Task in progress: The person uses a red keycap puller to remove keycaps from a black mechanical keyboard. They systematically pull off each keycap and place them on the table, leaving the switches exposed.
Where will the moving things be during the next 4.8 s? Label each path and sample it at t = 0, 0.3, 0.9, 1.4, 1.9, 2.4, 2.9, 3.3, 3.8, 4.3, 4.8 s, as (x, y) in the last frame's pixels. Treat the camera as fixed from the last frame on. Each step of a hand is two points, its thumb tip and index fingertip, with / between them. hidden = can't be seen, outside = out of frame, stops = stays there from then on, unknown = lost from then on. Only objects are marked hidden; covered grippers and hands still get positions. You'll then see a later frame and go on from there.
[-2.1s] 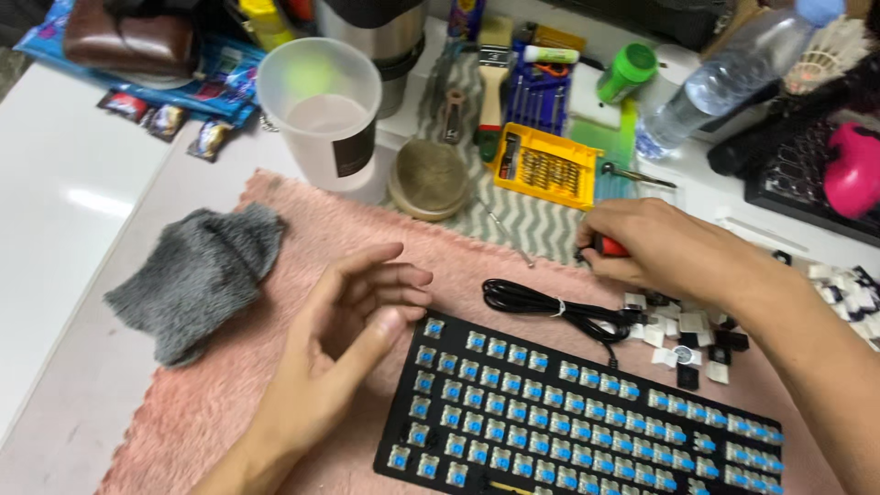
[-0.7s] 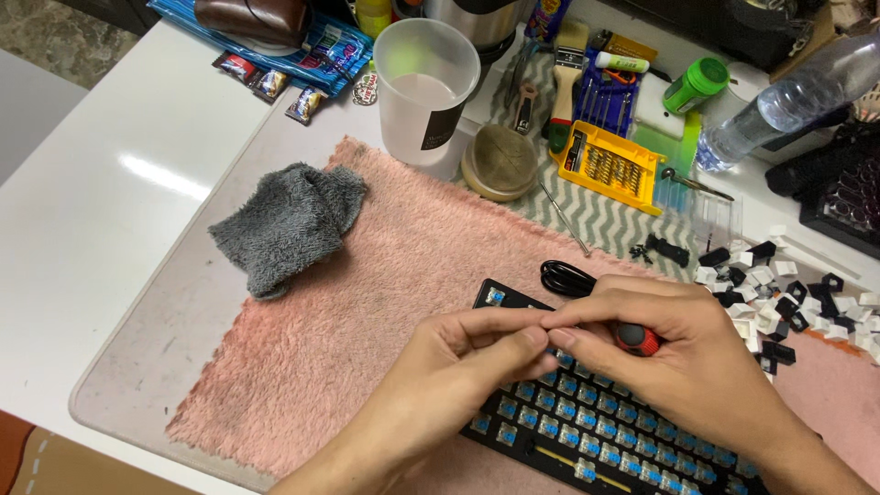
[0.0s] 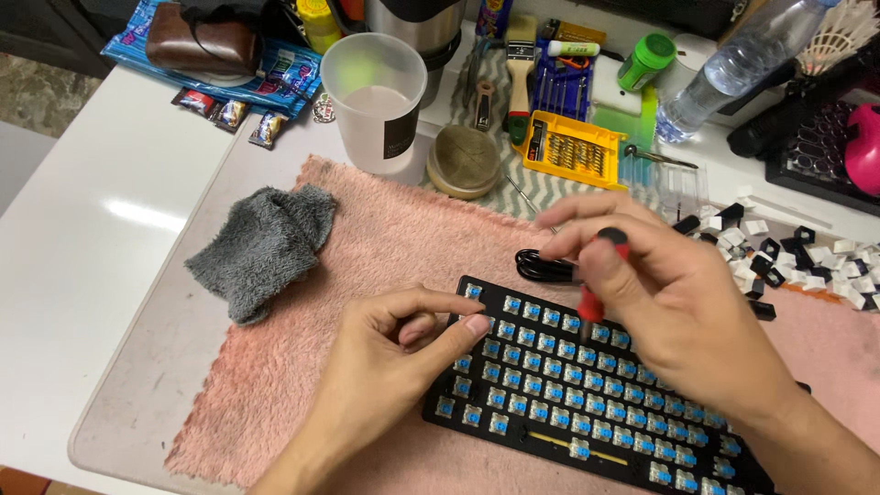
red and black screwdriver: (598, 282) (597, 283) (572, 289) (550, 295) (520, 257) (514, 272) (506, 270) (504, 257) (503, 260) (505, 261) (506, 267)
tiny black screw: (490, 312) (501, 314) (500, 323) hidden hidden hidden hidden (481, 294) hidden hidden hidden
left hand: (483, 323)/(485, 313) (490, 325)/(497, 319) (502, 332)/(509, 324) (501, 325)/(506, 318) (478, 290)/(494, 287) (464, 302)/(487, 301) (437, 283)/(459, 280) (461, 304)/(474, 275) (465, 306)/(479, 278) (466, 304)/(472, 289) (466, 303)/(470, 290)
right hand: (588, 249)/(540, 265) (620, 277)/(569, 261) (573, 295)/(543, 278) (519, 328)/(514, 291) (492, 287)/(489, 239) (491, 301)/(481, 258) (506, 279)/(467, 206) (492, 271)/(503, 231) (486, 265)/(512, 234) (515, 257)/(500, 223) (486, 264)/(494, 233)

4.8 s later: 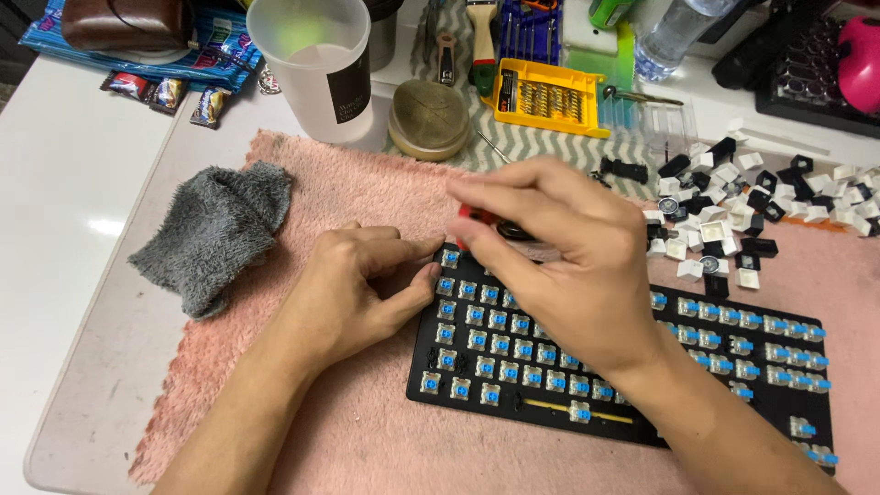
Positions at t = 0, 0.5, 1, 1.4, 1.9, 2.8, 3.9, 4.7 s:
red and black screwdriver: (474, 220) (477, 223) (479, 220) (470, 211) (472, 230) (505, 223) (595, 358) (613, 351)
left hand: (442, 271)/(446, 257) (439, 271)/(450, 249) (442, 268)/(448, 251) (441, 267)/(449, 253) (435, 267)/(446, 256) (385, 211)/(409, 209) (371, 355)/(428, 332) (301, 361)/(357, 342)
right hand: (453, 220)/(455, 182) (456, 205)/(458, 172) (474, 224)/(441, 169) (454, 226)/(439, 146) (468, 246)/(433, 194) (476, 246)/(477, 228) (583, 367)/(574, 348) (605, 354)/(595, 332)

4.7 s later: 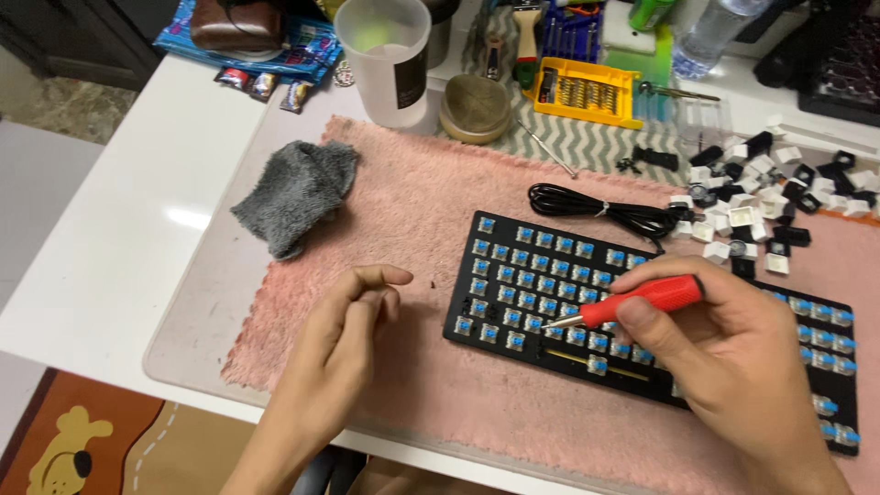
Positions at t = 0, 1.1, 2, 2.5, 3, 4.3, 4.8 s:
red and black screwdriver: (633, 302) (565, 326) (547, 311) (529, 256) (516, 259) (505, 248) (494, 251)
tiny black screw: hidden (486, 337) (494, 318) hidden hidden hidden hidden
left hand: (363, 293)/(407, 286) (484, 351)/(467, 337) (501, 325)/(488, 325) (465, 301)/(496, 279) (453, 303)/(491, 270) (444, 286)/(434, 292) (426, 286)/(433, 286)
right hand: (625, 303)/(617, 288) (541, 344)/(544, 302) (529, 338)/(518, 286) (521, 283)/(507, 231) (507, 282)/(497, 242) (525, 239)/(523, 217) (500, 242)/(503, 220)

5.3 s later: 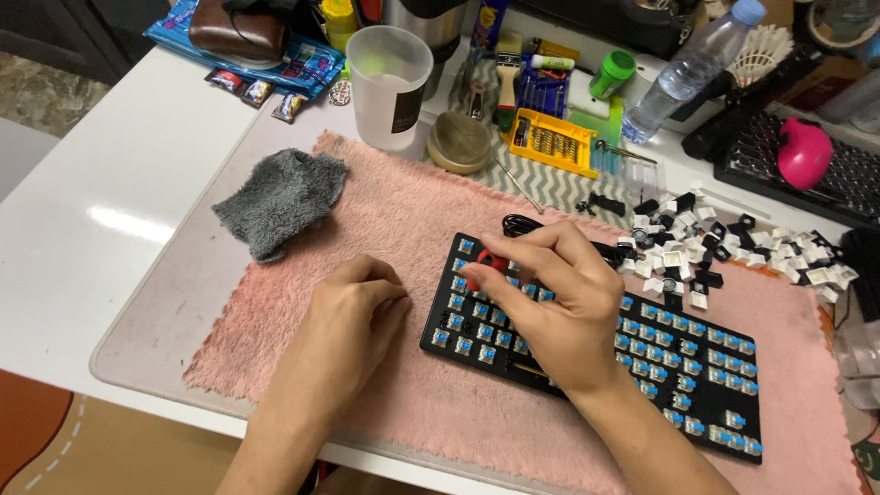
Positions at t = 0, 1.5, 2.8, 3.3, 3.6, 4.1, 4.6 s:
red and black screwdriver: (487, 265) (522, 304) (478, 282) (472, 281) (468, 280) (487, 277) (502, 343)
tiny black screw: hidden hidden (396, 291) (393, 291) (399, 293) (427, 321) (456, 350)
left hand: (406, 300)/(409, 302) (403, 290)/(392, 306) (394, 299)/(401, 291) (390, 300)/(397, 290) (396, 304)/(404, 288) (416, 317)/(407, 320) (457, 359)/(447, 356)
right hand: (468, 271)/(489, 238) (480, 281)/(464, 237) (466, 301)/(479, 280) (473, 286)/(499, 287) (462, 290)/(512, 300) (484, 287)/(479, 283) (484, 358)/(478, 352)

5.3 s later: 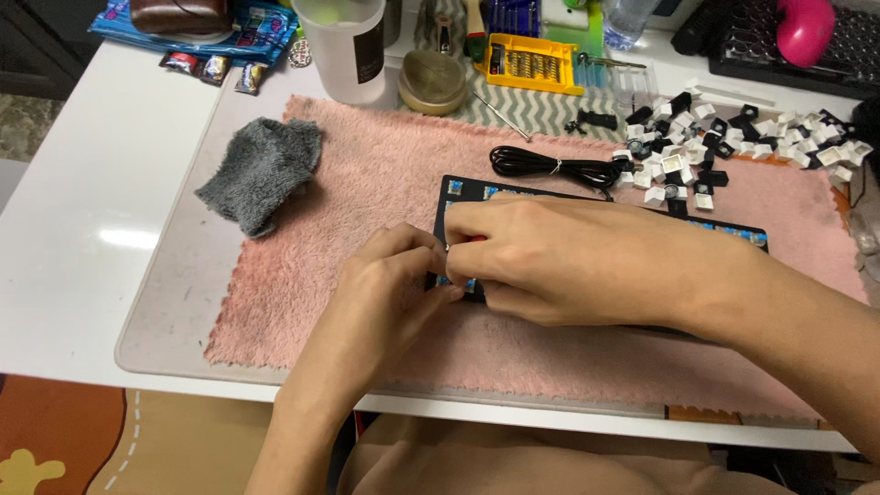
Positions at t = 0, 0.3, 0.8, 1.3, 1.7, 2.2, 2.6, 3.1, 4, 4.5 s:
red and black screwdriver: (467, 242) (477, 239) (469, 251) (462, 264) (465, 254) (471, 252) (468, 253) (461, 250) (473, 247) (467, 254)
left hand: (459, 288)/(449, 288) (462, 303)/(459, 282) (451, 299)/(447, 275) (436, 298)/(429, 286) (437, 294)/(440, 268) (436, 279)/(433, 273) stops
right hand: (487, 280)/(475, 281) (478, 288)/(495, 284) (476, 280)/(475, 276) (467, 283)/(409, 232) (448, 277)/(463, 233) (472, 248)/(480, 223) (462, 260)/(473, 235) (479, 243)/(453, 219) (450, 261)/(470, 219) (434, 260)/(502, 237)

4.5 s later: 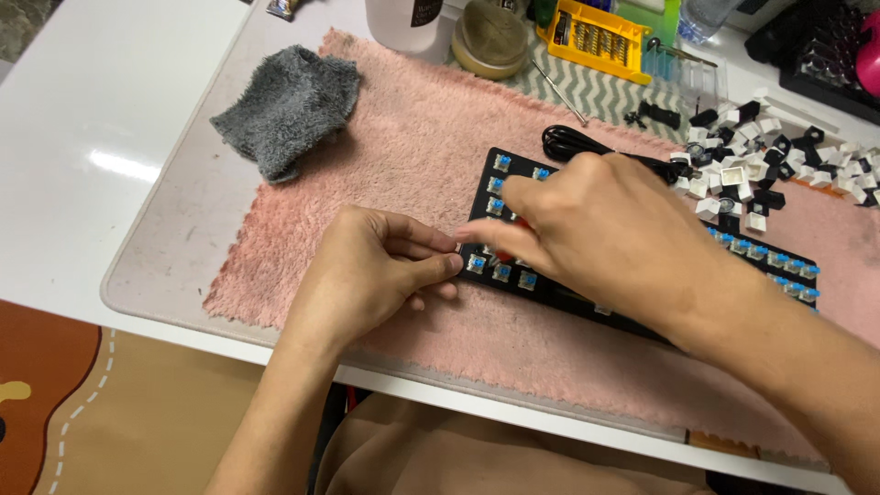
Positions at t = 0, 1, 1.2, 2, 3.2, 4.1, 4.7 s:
red and black screwdriver: (510, 239) (505, 248) (531, 217) (518, 206) (795, 112) (636, 127) (750, 51)
right hand: (472, 240)/(552, 226) (494, 267)/(539, 260) (525, 234)/(554, 230) (536, 204)/(549, 209) (790, 102)/(768, 66) (618, 139)/(606, 128) (675, 85)/(664, 85)

